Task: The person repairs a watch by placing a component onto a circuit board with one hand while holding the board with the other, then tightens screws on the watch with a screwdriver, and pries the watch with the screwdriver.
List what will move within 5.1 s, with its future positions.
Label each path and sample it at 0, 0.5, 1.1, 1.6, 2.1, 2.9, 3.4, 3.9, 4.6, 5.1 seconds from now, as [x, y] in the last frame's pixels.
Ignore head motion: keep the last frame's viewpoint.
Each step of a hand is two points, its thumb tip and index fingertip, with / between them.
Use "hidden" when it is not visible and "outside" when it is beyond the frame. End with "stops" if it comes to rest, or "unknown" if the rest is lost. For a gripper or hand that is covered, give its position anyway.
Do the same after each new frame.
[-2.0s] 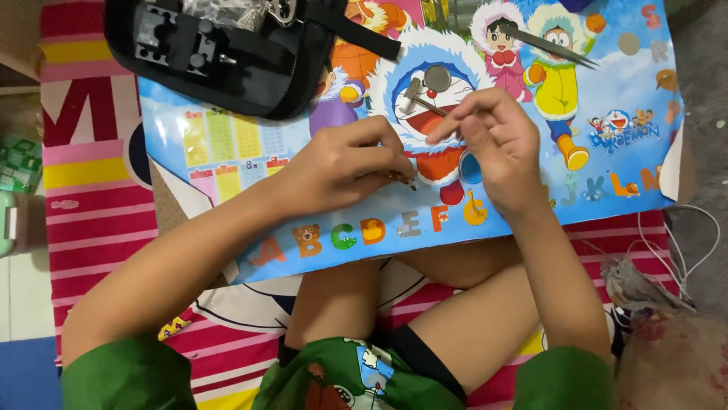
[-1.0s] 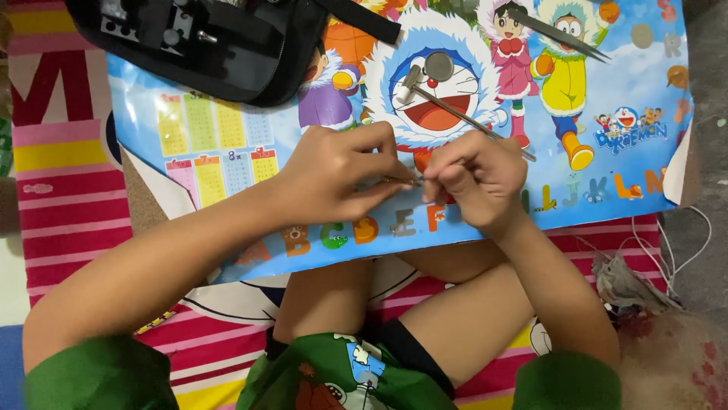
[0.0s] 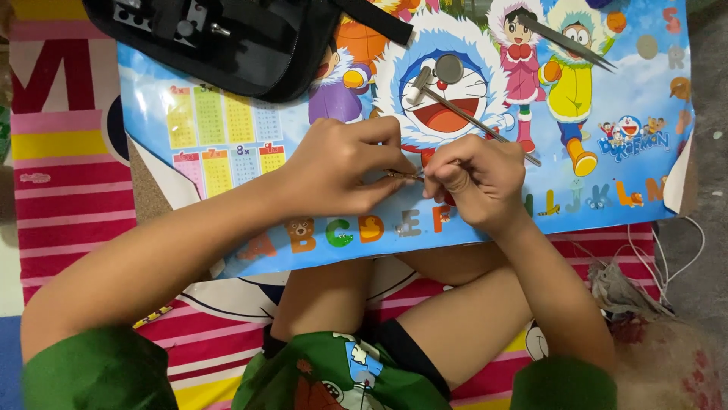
gold metal watch band: [399, 174] [401, 171] [396, 172] [400, 169] [398, 160] [398, 162] [401, 161] [405, 159] [394, 150] [381, 129]
small silver screwdriver: [455, 166] [462, 179] hidden hidden [434, 197] [408, 192] [426, 190] [414, 203] [409, 182] [412, 161]
left hand: [404, 177]/[404, 177] [406, 167]/[408, 169] [405, 167]/[399, 169] [401, 161]/[394, 167] [398, 153]/[398, 150] [403, 135]/[379, 158] [400, 124]/[389, 144] [398, 154]/[385, 178] [384, 179]/[361, 182] [405, 146]/[387, 110]
right hand: [441, 164]/[429, 175] [435, 175]/[428, 182] [410, 186]/[411, 190] [401, 183]/[406, 188] [397, 169]/[414, 174] [388, 178]/[403, 179] [420, 178]/[419, 150] [441, 197]/[436, 158] [405, 180]/[420, 210] [407, 175]/[414, 189]

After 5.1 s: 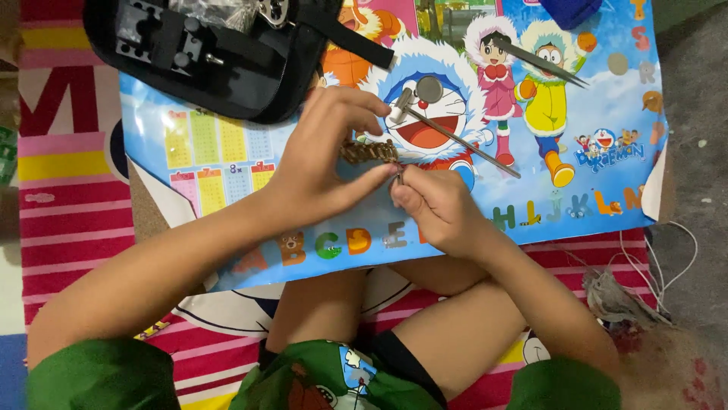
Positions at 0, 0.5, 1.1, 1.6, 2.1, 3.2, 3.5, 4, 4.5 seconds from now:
gold metal watch band: [370, 151] [370, 155] [383, 156] [374, 153] [372, 177] [373, 210] [381, 206] [368, 179] [380, 202]
small silver screwdriver: [400, 180] [402, 185] [407, 195] [409, 178] [483, 170] [420, 186] [426, 187] [450, 162] [512, 113]
left hand: [392, 167]/[374, 135] [386, 168]/[385, 181] [389, 162]/[373, 188] [392, 157]/[386, 178] [391, 188]/[393, 183] [387, 208]/[373, 202] [386, 202]/[373, 200] [385, 187]/[386, 182] [386, 206]/[383, 196]
right hand: [396, 193]/[403, 206] [398, 187]/[412, 218] [410, 189]/[415, 226] [414, 174]/[424, 210] [418, 172]/[463, 182] [396, 191]/[423, 205] [404, 181]/[422, 202] [426, 161]/[435, 182] [475, 119]/[476, 125]

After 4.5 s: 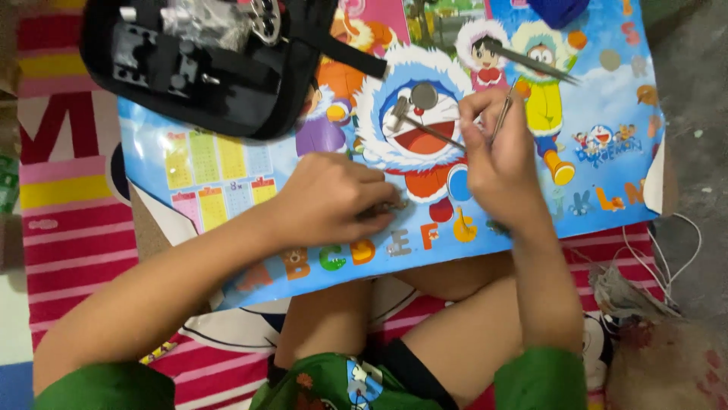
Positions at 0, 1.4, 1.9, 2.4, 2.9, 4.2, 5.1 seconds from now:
gold metal watch band: [380, 208] [363, 133] [347, 144] [351, 149] [352, 147] [362, 137] [361, 134]
small silver screwdriver: [503, 114] [433, 152] [519, 74] [469, 110] [442, 123] [389, 153] [386, 151]
small gold watch link: [400, 204] [405, 189] [398, 175] [390, 160] [383, 144] hidden hidden
left hand: [386, 212]/[382, 202] [356, 126]/[371, 110] [375, 145]/[376, 140] [378, 156]/[378, 148] [375, 151]/[366, 141] [361, 134]/[368, 149] [371, 140]/[373, 142]
right hand: [467, 122]/[469, 127] [414, 195]/[441, 165] [479, 93]/[517, 83] [407, 182]/[452, 124] [377, 153]/[425, 141] [392, 154]/[405, 181] [394, 155]/[404, 181]

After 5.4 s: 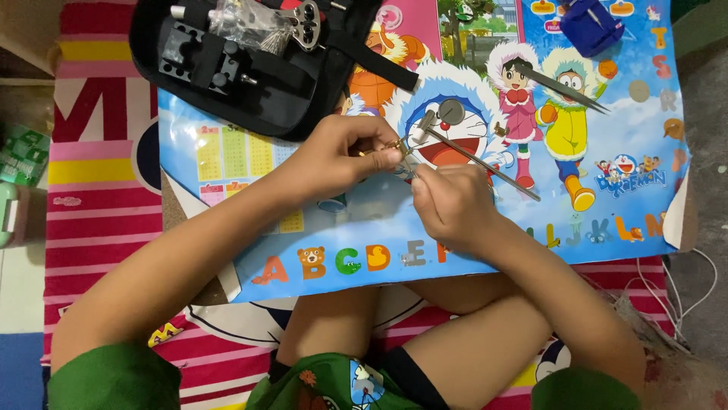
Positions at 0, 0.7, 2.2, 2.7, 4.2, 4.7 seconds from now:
gold metal watch band: [391, 149] [392, 164] [389, 191] [398, 194] [395, 193] [400, 206]
small silver screwdriver: [409, 170] [412, 180] [411, 206] hidden [417, 207] [433, 195]
left hand: [399, 158]/[398, 159] [401, 173]/[403, 176] [400, 203]/[393, 202] [412, 206]/[404, 209] [411, 202]/[401, 205] [416, 217]/[408, 217]
right hand: [416, 172]/[432, 202] [411, 187]/[432, 211] [402, 202]/[430, 224] [415, 201]/[430, 220] [403, 206]/[433, 214] [407, 219]/[434, 216]

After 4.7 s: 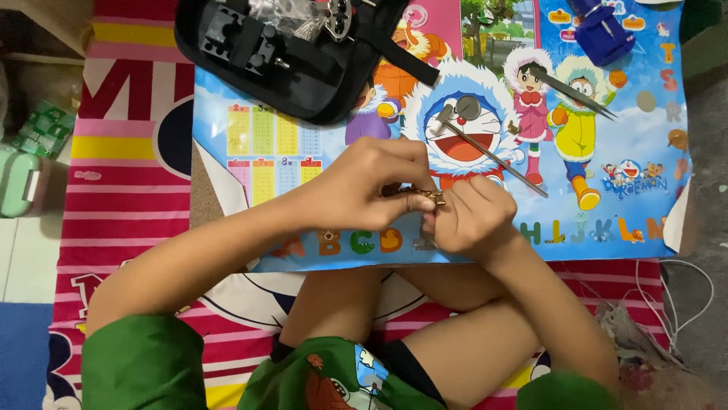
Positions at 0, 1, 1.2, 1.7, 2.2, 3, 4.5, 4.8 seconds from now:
gold metal watch band: [419, 194] [430, 156] [437, 162] [426, 166] [424, 145] [411, 101] [414, 115] [415, 116]
small silver screwdriver: [449, 187] [487, 161] [474, 168] [457, 186] [453, 186] [424, 131] [433, 133] [431, 136]
left hand: [434, 204]/[426, 204] [421, 156]/[443, 140] [419, 164]/[443, 151] [432, 165]/[430, 151] [407, 147]/[406, 151] [410, 107]/[426, 104] [422, 117]/[423, 138] [430, 119]/[424, 145]
right hand: [424, 207]/[448, 208] [474, 163]/[469, 183] [464, 159]/[459, 170] [435, 169]/[427, 172] [428, 154]/[439, 143] [426, 136]/[414, 158] [440, 136]/[427, 158] [435, 138]/[435, 152]

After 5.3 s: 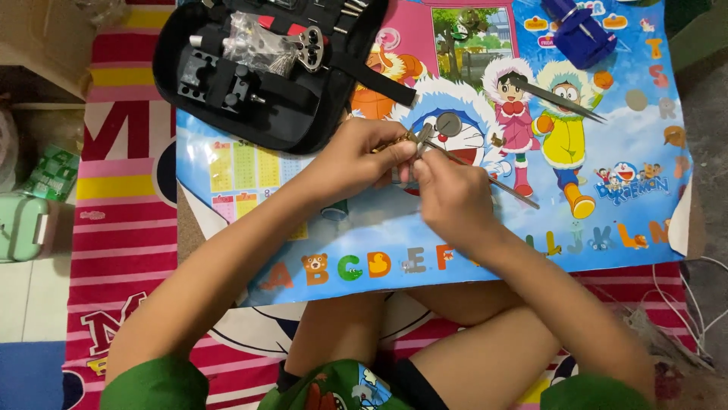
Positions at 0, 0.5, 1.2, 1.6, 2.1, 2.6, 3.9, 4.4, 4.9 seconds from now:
gold metal watch band: [398, 140] [404, 154] [398, 156] [399, 146] [409, 150] [406, 150] [394, 157] [384, 144] [386, 149]
left hand: [411, 145]/[409, 167] [407, 163]/[402, 183] [410, 164]/[397, 182] [392, 153]/[394, 155] [389, 163]/[389, 162] [384, 164]/[389, 162] [378, 163]/[374, 156] [379, 151]/[380, 145] [382, 152]/[378, 153]
right hand: [419, 158]/[419, 180] [421, 162]/[433, 193] [411, 163]/[428, 190] [408, 155]/[418, 179] [394, 165]/[408, 180] [388, 155]/[407, 179] [401, 156]/[403, 167] [442, 136]/[427, 123] [481, 171]/[417, 168]

